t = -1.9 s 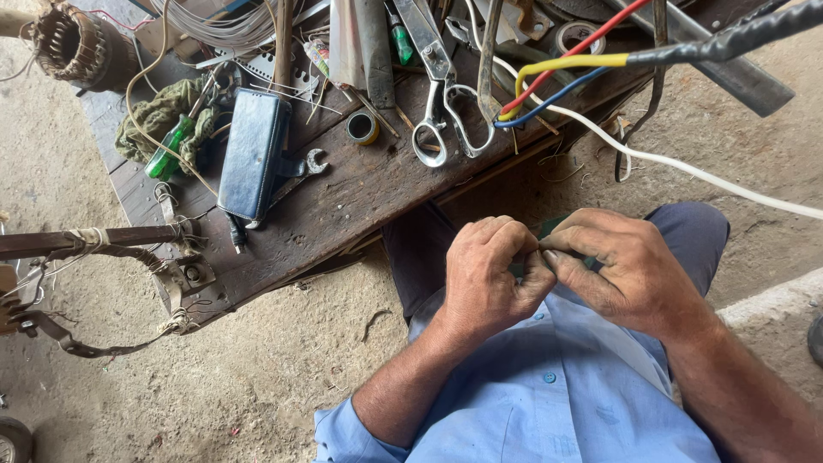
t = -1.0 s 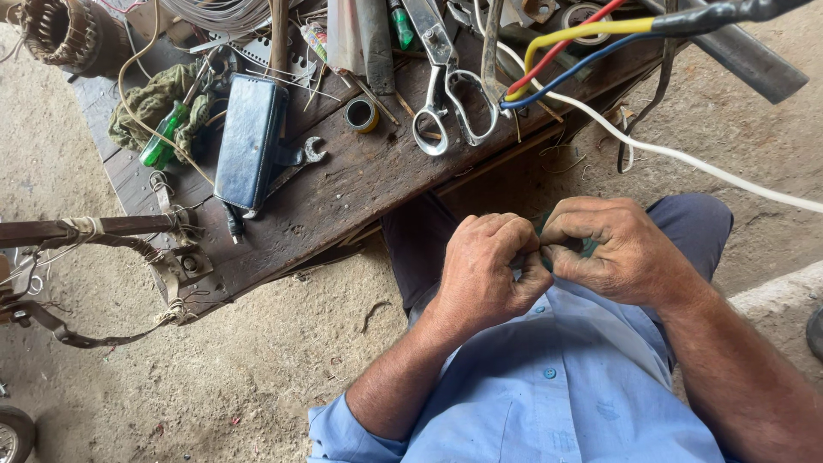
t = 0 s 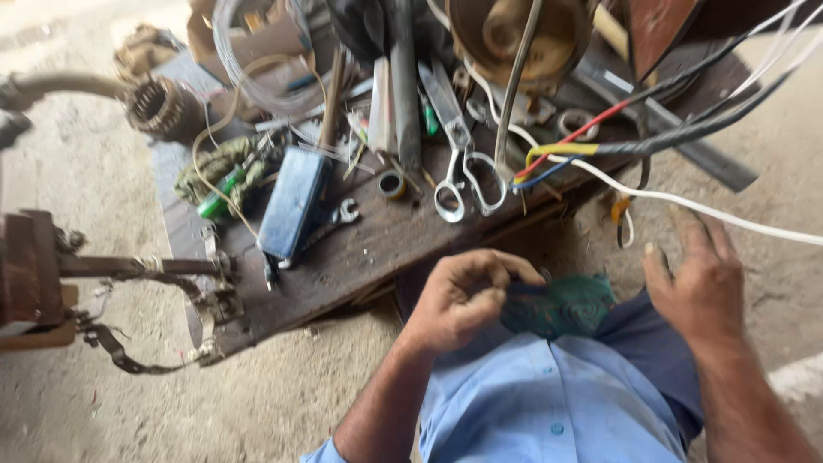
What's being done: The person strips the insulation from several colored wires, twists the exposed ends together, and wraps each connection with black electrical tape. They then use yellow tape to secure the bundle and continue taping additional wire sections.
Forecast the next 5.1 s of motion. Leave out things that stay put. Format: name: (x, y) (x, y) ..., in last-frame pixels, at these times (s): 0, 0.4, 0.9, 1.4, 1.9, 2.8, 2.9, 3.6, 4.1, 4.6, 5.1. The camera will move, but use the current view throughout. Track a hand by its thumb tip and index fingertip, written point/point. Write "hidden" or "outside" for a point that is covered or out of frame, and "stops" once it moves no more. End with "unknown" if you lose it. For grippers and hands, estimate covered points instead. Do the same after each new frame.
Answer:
black rubber tape strip: (564, 275) (573, 261) (568, 281) (573, 271) (651, 233) (710, 118) (630, 117) (594, 143) (586, 146) (573, 177) (562, 102)
cable with red, yellow and blue wires: (547, 154) (547, 154) (547, 154) (547, 154) (547, 154) (547, 154) (593, 123) (594, 127) (599, 122) (593, 118) (562, 129)
left hand: (497, 299)/(500, 294) (556, 278)/(556, 260) (555, 292)/(557, 271) (558, 288)/(561, 264) (557, 155)/(549, 71) (541, 156)/(549, 58) (562, 156)/(565, 48) (577, 163)/(591, 107) (563, 161)/(580, 127) (553, 151)/(564, 123) (558, 159)/(560, 124)
right hand: (657, 238)/(668, 229) (608, 268)/(578, 234) (573, 308)/(570, 289) (590, 283)/(579, 257) (663, 239)/(664, 236) (730, 153)/(719, 135) (651, 142)/(645, 125) (616, 129)/(603, 116) (608, 166)/(600, 150) (607, 261)/(587, 218) (549, 86)/(575, 76)

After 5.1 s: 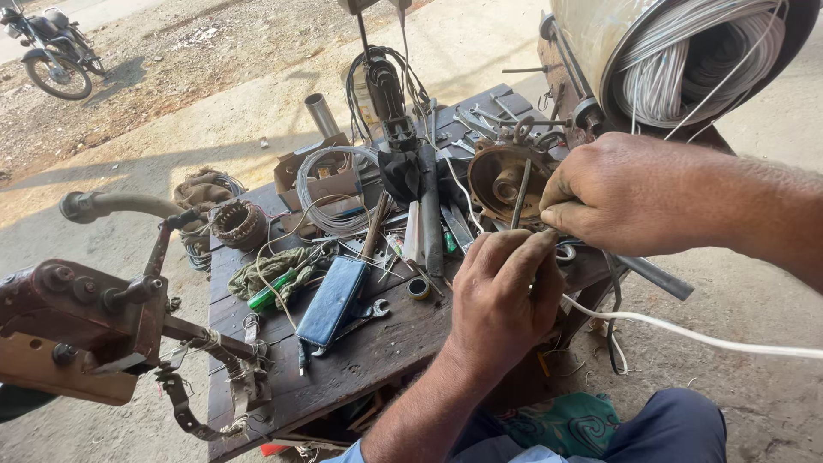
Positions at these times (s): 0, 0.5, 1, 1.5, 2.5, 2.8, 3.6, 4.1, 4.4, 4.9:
black rubber tape strip: (550, 226) (587, 237) (567, 244) (562, 252) (557, 213) (572, 231) (545, 202) (510, 183) (560, 261) (525, 189)
cable with red, yellow and blue wires: (553, 233) (571, 241) (559, 237) (560, 241) (571, 234) (576, 229) (559, 231) (557, 223) (556, 221) (549, 214)
left hand: (552, 257)/(551, 233) (544, 273)/(567, 236) (535, 262)/(554, 240) (539, 260)/(552, 245) (558, 257)/(560, 233) (553, 255)/(566, 229) (542, 250)/(538, 231) (544, 253)/(549, 233) (531, 246)/(545, 225) (538, 235)/(545, 207)
right hand: (541, 215)/(556, 212) (587, 223)/(625, 232) (592, 253)/(622, 224) (577, 272)/(613, 224) (563, 194)/(555, 179) (595, 208)/(584, 173) (552, 183)/(542, 169) (572, 233)/(513, 191) (560, 260)/(547, 237) (532, 186)/(538, 179)

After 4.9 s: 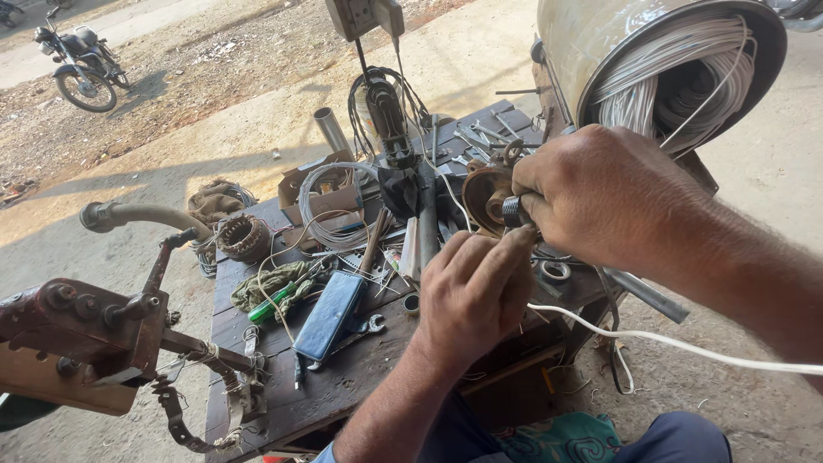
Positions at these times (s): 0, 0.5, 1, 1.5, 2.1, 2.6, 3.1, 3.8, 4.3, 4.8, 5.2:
black rubber tape strip: (514, 211) (542, 271) (505, 210) (539, 276) (536, 240) (513, 201) (535, 238) (539, 220) (543, 225) (546, 223) (537, 226)
left hand: (523, 258)/(529, 231) (518, 259)/(525, 237) (523, 256)/(524, 231) (520, 259)/(526, 240) (526, 257)/(527, 237) (527, 240)/(526, 227) (531, 254)/(536, 233) (528, 246)/(525, 215) (528, 247)/(528, 227) (530, 243)/(532, 223) (520, 237)/(521, 229)
right hand: (520, 208)/(527, 201) (547, 273)/(524, 254) (521, 212)/(517, 203) (556, 280)/(536, 261) (556, 249)/(519, 206) (531, 199)/(535, 194) (545, 240)/(516, 215) (537, 214)/(533, 192) (554, 221)/(550, 214) (558, 230)/(521, 201) (554, 232)/(550, 215)

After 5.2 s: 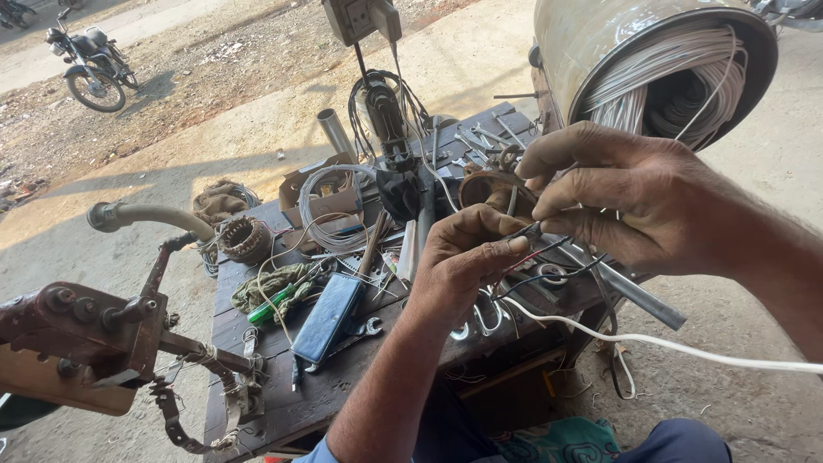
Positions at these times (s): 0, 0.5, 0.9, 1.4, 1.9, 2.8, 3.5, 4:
black rubber tape strip: (531, 231) (528, 207) (527, 218) (526, 230) (524, 205) hidden (525, 219) (514, 227)
left hand: (514, 243)/(516, 234) (532, 236)/(529, 219) (515, 233)/(518, 223) (509, 231)/(514, 225) (522, 230)/(524, 208) (525, 214)/(523, 195) (526, 226)/(533, 215) (503, 245)/(478, 201)
right hand: (547, 238)/(544, 221) (517, 200)/(524, 187) (539, 244)/(521, 223) (548, 240)/(533, 233) (527, 202)/(527, 192) (522, 189)/(530, 179) (550, 223)/(539, 207) (539, 220)/(537, 206)

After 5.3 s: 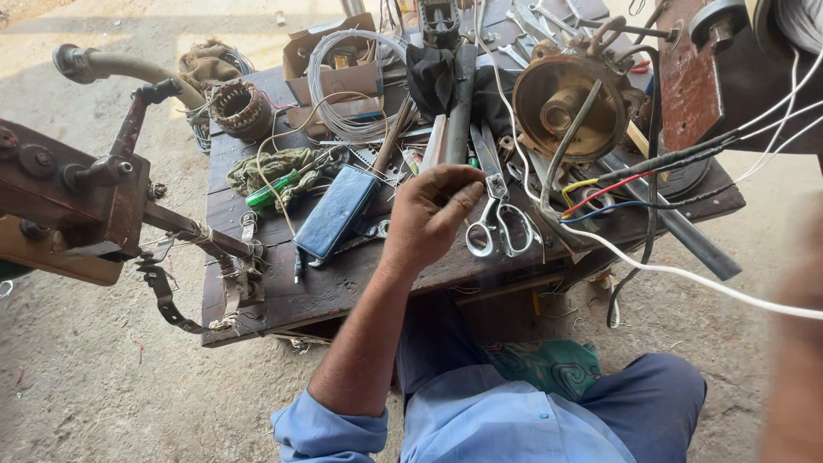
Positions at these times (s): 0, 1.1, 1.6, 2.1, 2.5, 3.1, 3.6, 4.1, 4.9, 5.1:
roll of black electrical tape: (598, 201) (585, 263) (600, 304) (632, 223) (598, 204) (597, 224) (601, 240) (600, 246) (638, 160) (649, 168)
cable with red, yellow and blue wires: (592, 195) (592, 195) (592, 195) (598, 184) (573, 181) (590, 194) (594, 206) (607, 193) (654, 187) (622, 200)
left hand: (479, 184)/(483, 172) (564, 269)/(572, 244) (554, 275)/(555, 279) (570, 192)/(567, 115) (543, 193)/(544, 119) (560, 208)/(586, 185) (554, 215)/(564, 201) (582, 204)/(587, 196) (592, 228)/(614, 210) (612, 221)/(595, 224)
right hand: (738, 219)/(778, 185) (581, 299)/(583, 273) (625, 343)/(612, 320) (652, 277)/(659, 249) (597, 261)/(613, 215) (599, 276)/(599, 243) (602, 294)/(603, 255) (594, 302)/(597, 264) (621, 151)/(663, 141) (632, 184)/(607, 121)

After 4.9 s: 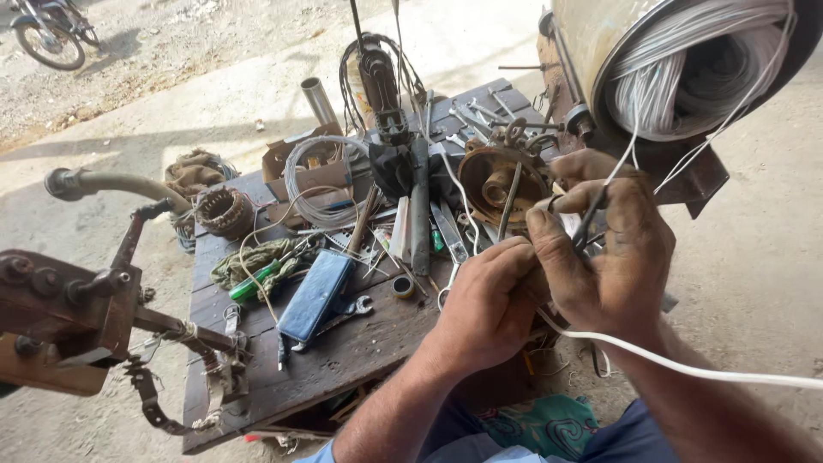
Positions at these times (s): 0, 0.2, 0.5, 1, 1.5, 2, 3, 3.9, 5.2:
roll of black electrical tape: (556, 221) (565, 226) (587, 266) (523, 261) (576, 266) (547, 284) (589, 280) (587, 269) (592, 264)
cable with red, yellow and blue wires: (575, 240) (554, 254) (547, 251) (556, 244) (551, 257) (545, 239) (549, 243) stops
left hand: (538, 280)/(553, 263) (551, 273)/(541, 276) (544, 261)/(542, 262) (530, 277)/(535, 261) (539, 276)/(545, 260) (523, 268)/(533, 241) (541, 259)/(539, 243) (547, 268)/(550, 245) (551, 271)/(557, 258)
right hand: (541, 215)/(572, 205) (554, 241)/(527, 193) (583, 267)/(560, 255) (543, 279)/(551, 258) (576, 264)/(546, 227) (605, 267)/(562, 281) (578, 261)/(562, 253) (587, 259)/(550, 234) (593, 256)/(563, 231)

